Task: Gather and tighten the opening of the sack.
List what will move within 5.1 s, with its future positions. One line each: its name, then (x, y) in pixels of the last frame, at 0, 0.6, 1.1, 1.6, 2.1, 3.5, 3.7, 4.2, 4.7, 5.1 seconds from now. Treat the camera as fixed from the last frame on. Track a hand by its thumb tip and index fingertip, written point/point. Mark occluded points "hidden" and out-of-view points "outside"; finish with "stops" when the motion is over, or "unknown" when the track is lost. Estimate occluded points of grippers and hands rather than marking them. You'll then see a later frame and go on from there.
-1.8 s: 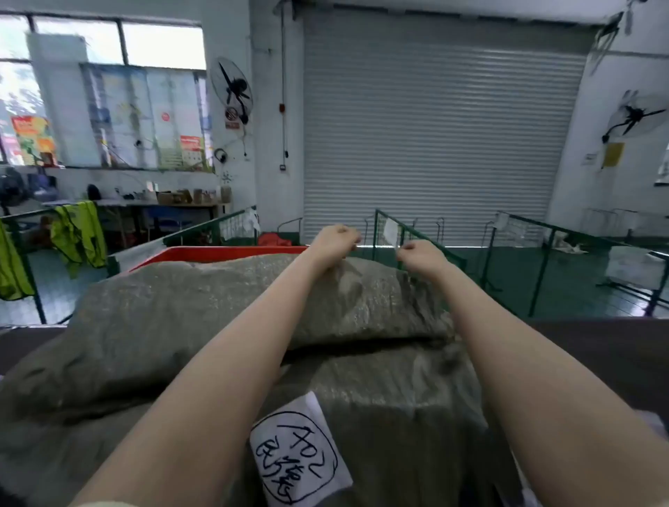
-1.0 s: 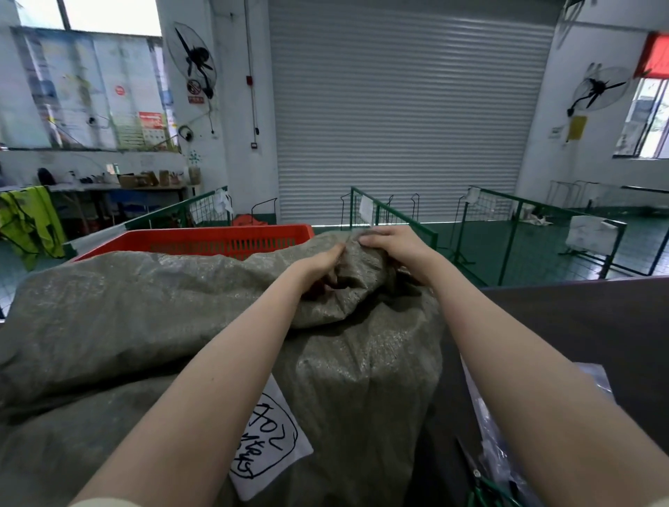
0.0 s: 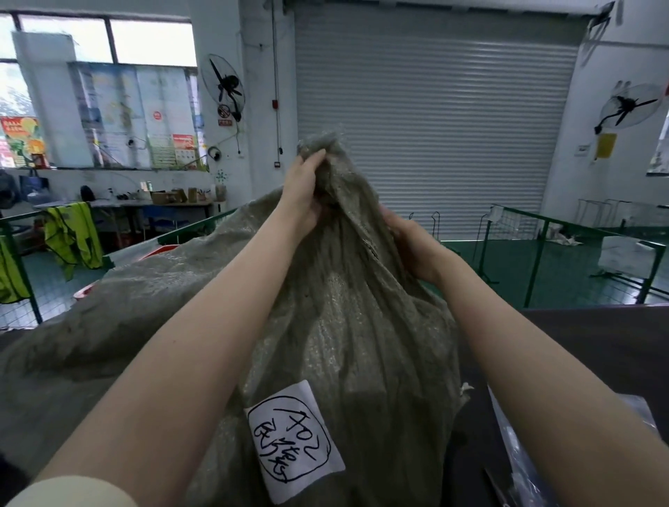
gray-green woven sack: (298, 340) (275, 345) (278, 345) (270, 356) (275, 355) (285, 361) (284, 365) (278, 361) (289, 352) (292, 341)
left hand: (326, 152)/(336, 150) (356, 169)/(340, 214) (348, 187)/(346, 173) (285, 205)/(275, 226) (279, 198)/(277, 204) (281, 181)/(289, 176) (328, 172)/(336, 173) (272, 204)/(253, 218) (281, 185)/(283, 181) (321, 184)/(324, 182)
right hand: (371, 210)/(353, 233) (357, 176)/(338, 189) (311, 243)/(304, 240) (318, 235)/(330, 224) (329, 248)/(331, 232) (310, 259)/(304, 256) (287, 246)/(277, 246) (316, 248)/(312, 240) (305, 253)/(298, 253) (266, 223)/(257, 217)

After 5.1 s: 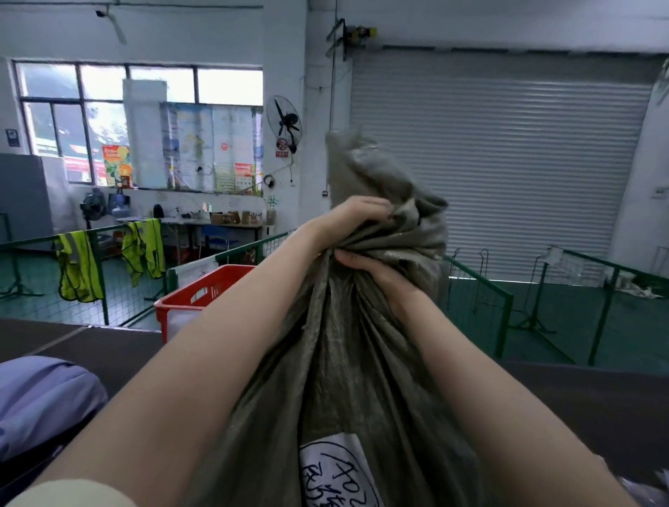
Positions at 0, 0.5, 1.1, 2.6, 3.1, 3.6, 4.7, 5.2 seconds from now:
gray-green woven sack: (350, 371) (326, 364) (350, 364) (332, 428) (283, 475) (243, 505) (318, 497) (366, 482)
left hand: (389, 224)/(391, 222) (318, 229)/(307, 257) (389, 204)/(404, 210) (355, 281)/(343, 265) (374, 382)/(365, 367) outside/(365, 501) outside/(418, 503) outside
right hand: (334, 256)/(326, 250) (348, 262)/(342, 259) (340, 252)/(331, 249) (348, 339)/(352, 353) (339, 420)/(330, 423) outside (475, 478)/(468, 499) (475, 479)/(452, 476)

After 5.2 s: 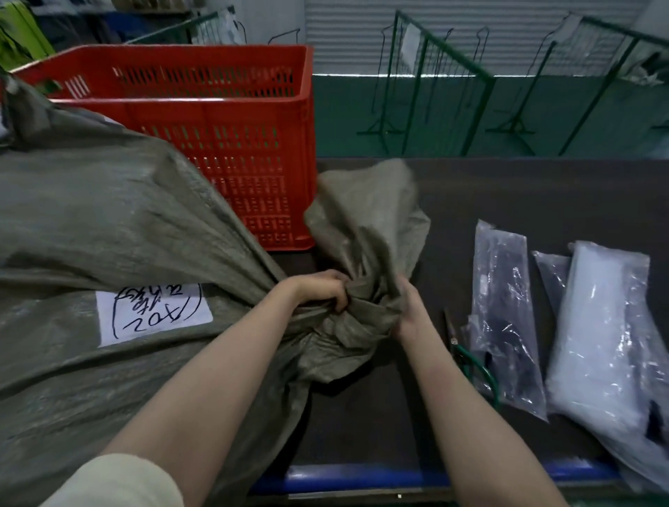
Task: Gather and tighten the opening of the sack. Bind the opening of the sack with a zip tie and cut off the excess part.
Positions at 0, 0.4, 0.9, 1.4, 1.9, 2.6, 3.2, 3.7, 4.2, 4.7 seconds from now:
gray-green woven sack: (146, 293) (156, 294) (192, 291) (254, 346) (350, 354) (350, 354) (350, 354) (350, 354) (159, 338) (151, 318)
black zip tie: hidden hidden hidden hidden hidden hidden (478, 390) (410, 382) (381, 368) (359, 387)
left hand: (340, 311)/(356, 305) (350, 302)/(336, 241) (356, 328)/(370, 299) (437, 331)/(448, 309) (478, 369)/(466, 369) (503, 370)/(486, 361) (466, 386)/(450, 382) (408, 393)/(397, 399) (332, 374)/(358, 282) (320, 291)/(310, 287)
right hand: (384, 267)/(362, 266) (403, 274)/(443, 263) (378, 317)/(382, 289) (485, 350)/(481, 340) (501, 378)/(496, 363) (519, 396)/(508, 371) (515, 384)/(510, 378) (416, 357)/(416, 362) (367, 375)/(365, 380) (351, 411)/(345, 420)

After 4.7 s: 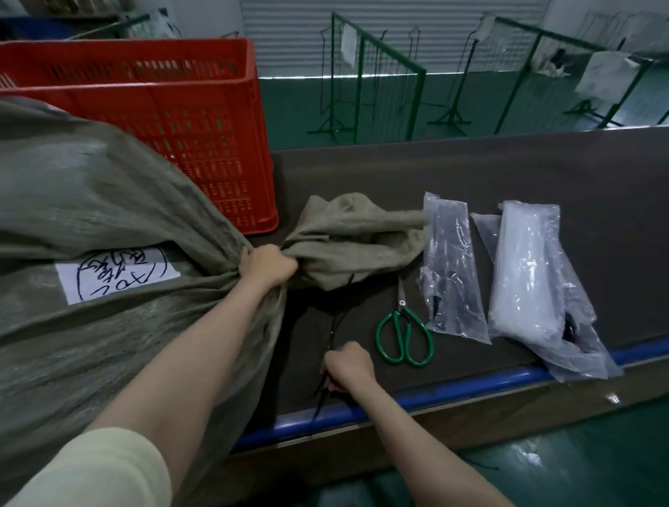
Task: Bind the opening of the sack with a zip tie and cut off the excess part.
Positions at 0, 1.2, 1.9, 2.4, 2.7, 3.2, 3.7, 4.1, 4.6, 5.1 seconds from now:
gray-green woven sack: (131, 272) (65, 290) (58, 310) stops
black zip tie: (333, 340) (214, 238) (258, 266) (266, 246) (271, 256) (277, 262) (275, 257) (276, 263) (279, 273) (272, 287)
left hand: (288, 259)/(278, 259) (273, 262)/(237, 260) (254, 233)/(243, 251) (259, 265)/(273, 252) (254, 290)/(283, 251) (271, 259)/(263, 282) (264, 250)/(259, 261) (265, 254)/(263, 266) (272, 265)/(273, 275) (270, 286)/(275, 279)
right hand: (328, 362)/(323, 370) (285, 319)/(276, 311) (254, 275)/(251, 278) (272, 254)/(269, 255) (259, 259)/(260, 251) (279, 261)/(272, 260) (279, 263)/(270, 266) (277, 271)/(269, 277) (267, 276)/(265, 279) (272, 290)/(271, 293)

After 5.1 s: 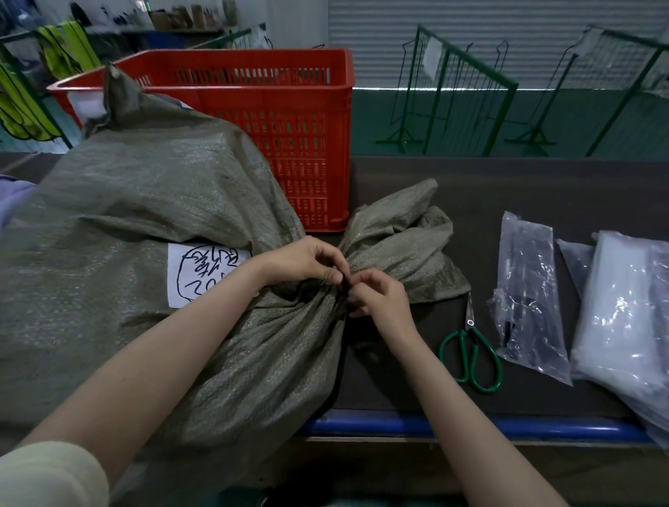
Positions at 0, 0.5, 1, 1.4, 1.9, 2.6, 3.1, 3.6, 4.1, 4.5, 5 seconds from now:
gray-green woven sack: (180, 272) (180, 272) (179, 275) (181, 273) (185, 276) (191, 272) (206, 268) (203, 267) (191, 267) stops
black zip tie: (346, 282) (341, 290) (335, 295) (336, 302) (336, 289) (359, 300) (364, 351) (364, 351) (331, 232) (316, 227) (320, 218)
green-handled scissors: (470, 345) (470, 345) (470, 345) (470, 345) (470, 345) (470, 345) (479, 354) (468, 344) (400, 327) (375, 296) (373, 288)
left hand: (344, 281)/(351, 275) (335, 292)/(343, 286) (321, 274)/(327, 276) (323, 290)/(331, 284) (330, 283)/(332, 277) (323, 288)/(329, 280) (329, 297)/(362, 291) (341, 283)/(348, 288) (324, 277)/(334, 276) (322, 260)/(316, 259) (334, 259)/(332, 262)
right hand: (346, 285)/(347, 287) (341, 287)/(343, 308) (347, 278)/(351, 299) (352, 266)/(353, 304) (336, 291)/(342, 301) (354, 294)/(361, 313) (443, 345)/(474, 329) (467, 353)/(481, 357) (397, 336)/(412, 330) (364, 307)/(386, 289) (357, 303)/(385, 299)

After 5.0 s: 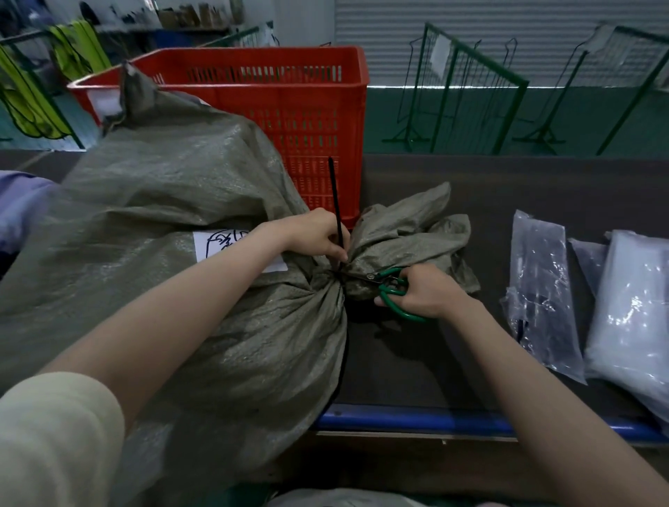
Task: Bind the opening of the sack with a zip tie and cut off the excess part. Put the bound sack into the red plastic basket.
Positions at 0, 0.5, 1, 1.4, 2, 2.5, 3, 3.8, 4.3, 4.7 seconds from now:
gray-green woven sack: (199, 267) (199, 267) (199, 267) (199, 267) (199, 267) (205, 255) (176, 244) (222, 198) (226, 201) (218, 229)
black zip tie: (338, 214) (357, 207) (458, 336) (477, 330) (477, 304) (477, 304) (477, 304) hidden hidden hidden
green-handled scissors: (387, 284) (399, 295) (495, 334) (497, 341) (502, 343) (502, 343) (502, 343) hidden hidden hidden
left hand: (348, 256)/(346, 258) (369, 240)/(364, 243) (455, 332)/(447, 325) (467, 356)/(460, 354) (431, 294)/(411, 295) (343, 257)/(337, 240) (300, 177)/(285, 187) (114, 1)/(137, 26) (158, 66)/(141, 68) (216, 183)/(193, 181)
right hand: (372, 300)/(399, 295) (387, 296)/(418, 298) (494, 333)/(510, 349) (489, 347)/(499, 355) (435, 329)/(447, 316) (363, 311)/(368, 326) (319, 216)/(317, 234) (229, 14)/(229, 30) (262, 140)/(277, 71) (292, 119)/(285, 112)

